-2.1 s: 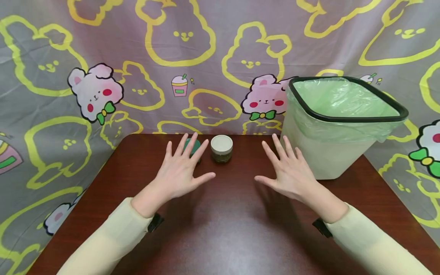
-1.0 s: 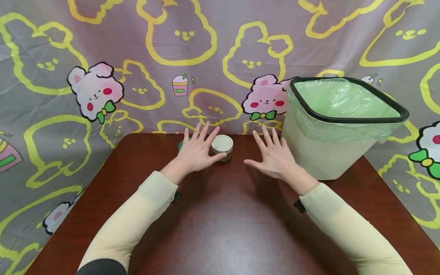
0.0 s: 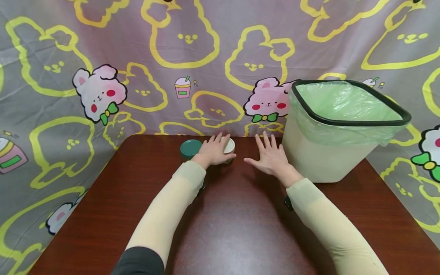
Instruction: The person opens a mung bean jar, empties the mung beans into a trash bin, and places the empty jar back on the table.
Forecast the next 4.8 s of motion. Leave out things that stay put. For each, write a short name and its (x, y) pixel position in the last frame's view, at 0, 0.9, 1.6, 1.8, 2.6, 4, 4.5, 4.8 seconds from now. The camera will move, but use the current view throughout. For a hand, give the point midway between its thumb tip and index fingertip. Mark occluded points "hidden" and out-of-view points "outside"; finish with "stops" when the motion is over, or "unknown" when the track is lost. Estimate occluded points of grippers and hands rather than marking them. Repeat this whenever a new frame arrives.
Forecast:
clear jar of mung beans: (227, 158) (227, 156) (232, 148) (235, 154) (244, 161) (248, 170) stops
white jar lid: (225, 146) (225, 142) (227, 140) (228, 146) (233, 154) (236, 162) stops
left hand: (232, 144) (229, 141) (231, 138) (233, 144) (240, 151) (238, 161) (240, 162) (240, 165)
right hand: (251, 147) (254, 146) (254, 150) (252, 156) (245, 162) (243, 169) stops

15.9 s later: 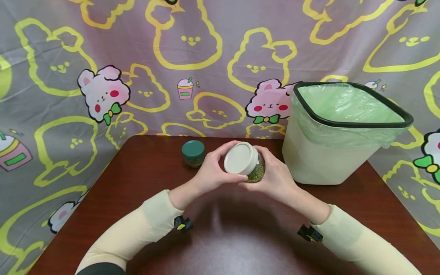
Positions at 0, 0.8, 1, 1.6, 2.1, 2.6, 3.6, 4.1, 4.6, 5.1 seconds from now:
left hand: (244, 159) (241, 160) (243, 158) (242, 157) (242, 159) (243, 158) (242, 159) (241, 158) (242, 159) (239, 152)

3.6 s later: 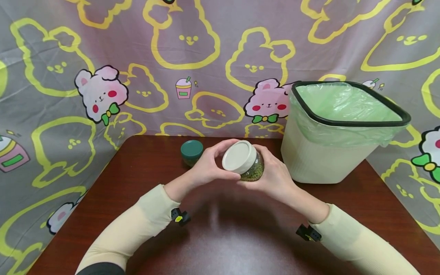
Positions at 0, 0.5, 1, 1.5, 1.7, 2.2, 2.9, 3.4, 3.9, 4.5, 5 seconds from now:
clear jar of mung beans: (251, 166) (251, 166) (251, 166) (250, 163) (249, 164) (251, 165) (252, 165) (252, 164) (255, 164) (271, 161) (299, 141)
white jar lid: (239, 157) (239, 158) (239, 158) (237, 151) (231, 145) (217, 155) (214, 182) (212, 187) stops
left hand: (241, 158) (240, 158) (240, 159) (237, 152) (233, 146) (217, 156) (214, 183) (212, 188) (211, 189) (218, 174) (242, 153)
right hand: (245, 166) (246, 166) (245, 166) (246, 164) (245, 165) (249, 166) (250, 167) (250, 166) (253, 166) (269, 163) (297, 140)

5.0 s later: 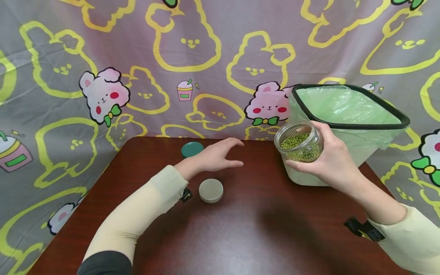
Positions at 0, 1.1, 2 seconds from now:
clear jar of mung beans: (300, 143) (374, 85) (378, 61)
left hand: (243, 155) (303, 123) (323, 121)
right hand: (298, 143) (370, 85) (382, 62)

